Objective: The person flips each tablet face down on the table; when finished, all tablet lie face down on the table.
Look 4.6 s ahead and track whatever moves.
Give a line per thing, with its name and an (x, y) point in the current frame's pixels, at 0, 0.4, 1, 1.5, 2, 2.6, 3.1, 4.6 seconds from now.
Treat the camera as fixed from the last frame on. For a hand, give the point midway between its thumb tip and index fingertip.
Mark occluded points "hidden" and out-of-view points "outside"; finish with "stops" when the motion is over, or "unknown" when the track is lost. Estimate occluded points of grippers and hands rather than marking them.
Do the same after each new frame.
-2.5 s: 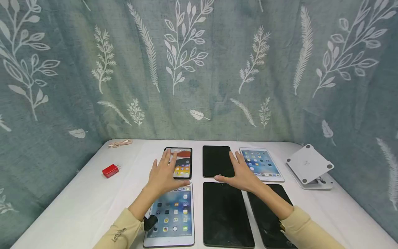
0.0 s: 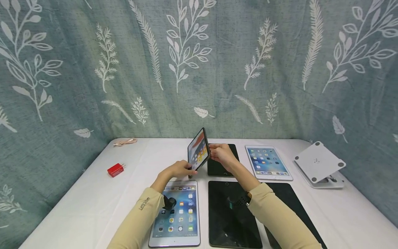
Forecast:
small gray tablet with thin black bezel: (198, 151) (193, 152) (184, 151) (176, 156) (182, 159) stops
small dark gray tablet with black front: (223, 160) (223, 160) (223, 160) (223, 160) (223, 160) (223, 160) (223, 160) (242, 153)
left hand: (199, 172) (199, 158) (186, 148) (172, 161) (175, 167) (176, 171) (207, 165) (239, 170)
right hand: (213, 148) (202, 149) (189, 161) (188, 168) (194, 170) (193, 168) (227, 158) (258, 149)

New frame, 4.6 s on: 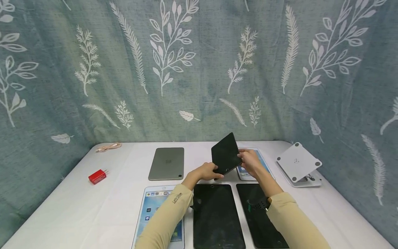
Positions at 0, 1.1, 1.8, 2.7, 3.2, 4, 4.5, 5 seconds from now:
small dark gray tablet with black front: (226, 154) (207, 153) (208, 159) (208, 162) stops
small gold tablet with white front: (257, 164) (257, 164) (257, 164) (257, 164) (257, 164) (251, 164) (253, 161) (261, 156)
left hand: (224, 172) (208, 149) (201, 166) (201, 175) (221, 174) (242, 177) (243, 178) (256, 178)
right hand: (241, 150) (213, 164) (221, 170) (220, 173) (241, 163) (268, 175) (275, 166) (280, 154)

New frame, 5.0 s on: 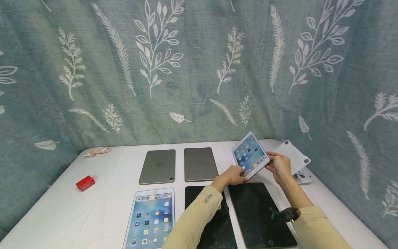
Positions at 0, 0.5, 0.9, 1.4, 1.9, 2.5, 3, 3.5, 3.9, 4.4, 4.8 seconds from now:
small gold tablet with white front: (251, 156) (244, 156) (235, 161) (227, 156) (236, 161) stops
left hand: (247, 177) (250, 160) (237, 146) (227, 163) (233, 172) (231, 178) (231, 177) (219, 176) (193, 176) (155, 202) (152, 208)
right hand: (270, 153) (256, 153) (240, 160) (234, 165) (244, 172) (247, 174) (246, 173) unknown

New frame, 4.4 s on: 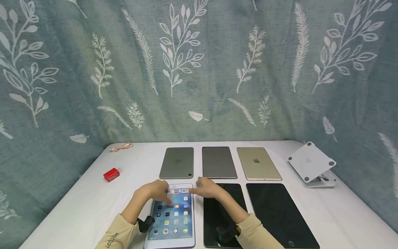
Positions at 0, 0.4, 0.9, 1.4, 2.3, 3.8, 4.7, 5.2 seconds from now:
large gold tablet with white front: (171, 214) (171, 214) (172, 209) (184, 201) (179, 200) (168, 206) stops
left hand: (175, 196) (173, 202) (175, 197) (187, 188) (187, 184) (159, 185) (165, 189) (168, 188)
right hand: (198, 184) (192, 187) (195, 175) (201, 165) (191, 166) (183, 196) (184, 202) (188, 193)

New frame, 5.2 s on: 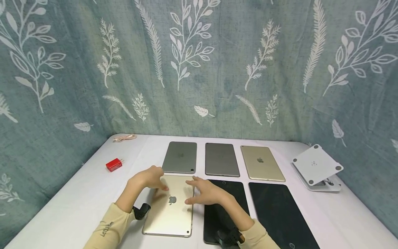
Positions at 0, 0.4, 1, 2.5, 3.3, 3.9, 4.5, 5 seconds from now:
large gray tablet with black front: (228, 211) (228, 211) (228, 212) (248, 202) (226, 202) (223, 205) (225, 209) (226, 209)
left hand: (171, 183) (201, 183) (213, 197) (237, 193) (223, 170) (212, 185) (213, 194) (220, 192)
right hand: (191, 189) (214, 181) (242, 189) (253, 168) (229, 182) (236, 190) (239, 193) (241, 189)

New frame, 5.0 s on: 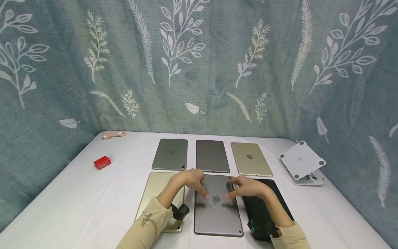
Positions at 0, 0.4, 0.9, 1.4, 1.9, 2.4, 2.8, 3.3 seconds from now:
large dark gray tablet with black front: (269, 209) (269, 209) (268, 209) (271, 206) (298, 205) (295, 203) (281, 201) (273, 207)
left hand: (211, 188) (242, 193) (255, 203) (258, 205) (282, 207) (291, 194) (280, 176) (258, 195)
right hand: (232, 185) (263, 180) (275, 185) (285, 177) (305, 171) (299, 169) (282, 182) (274, 194)

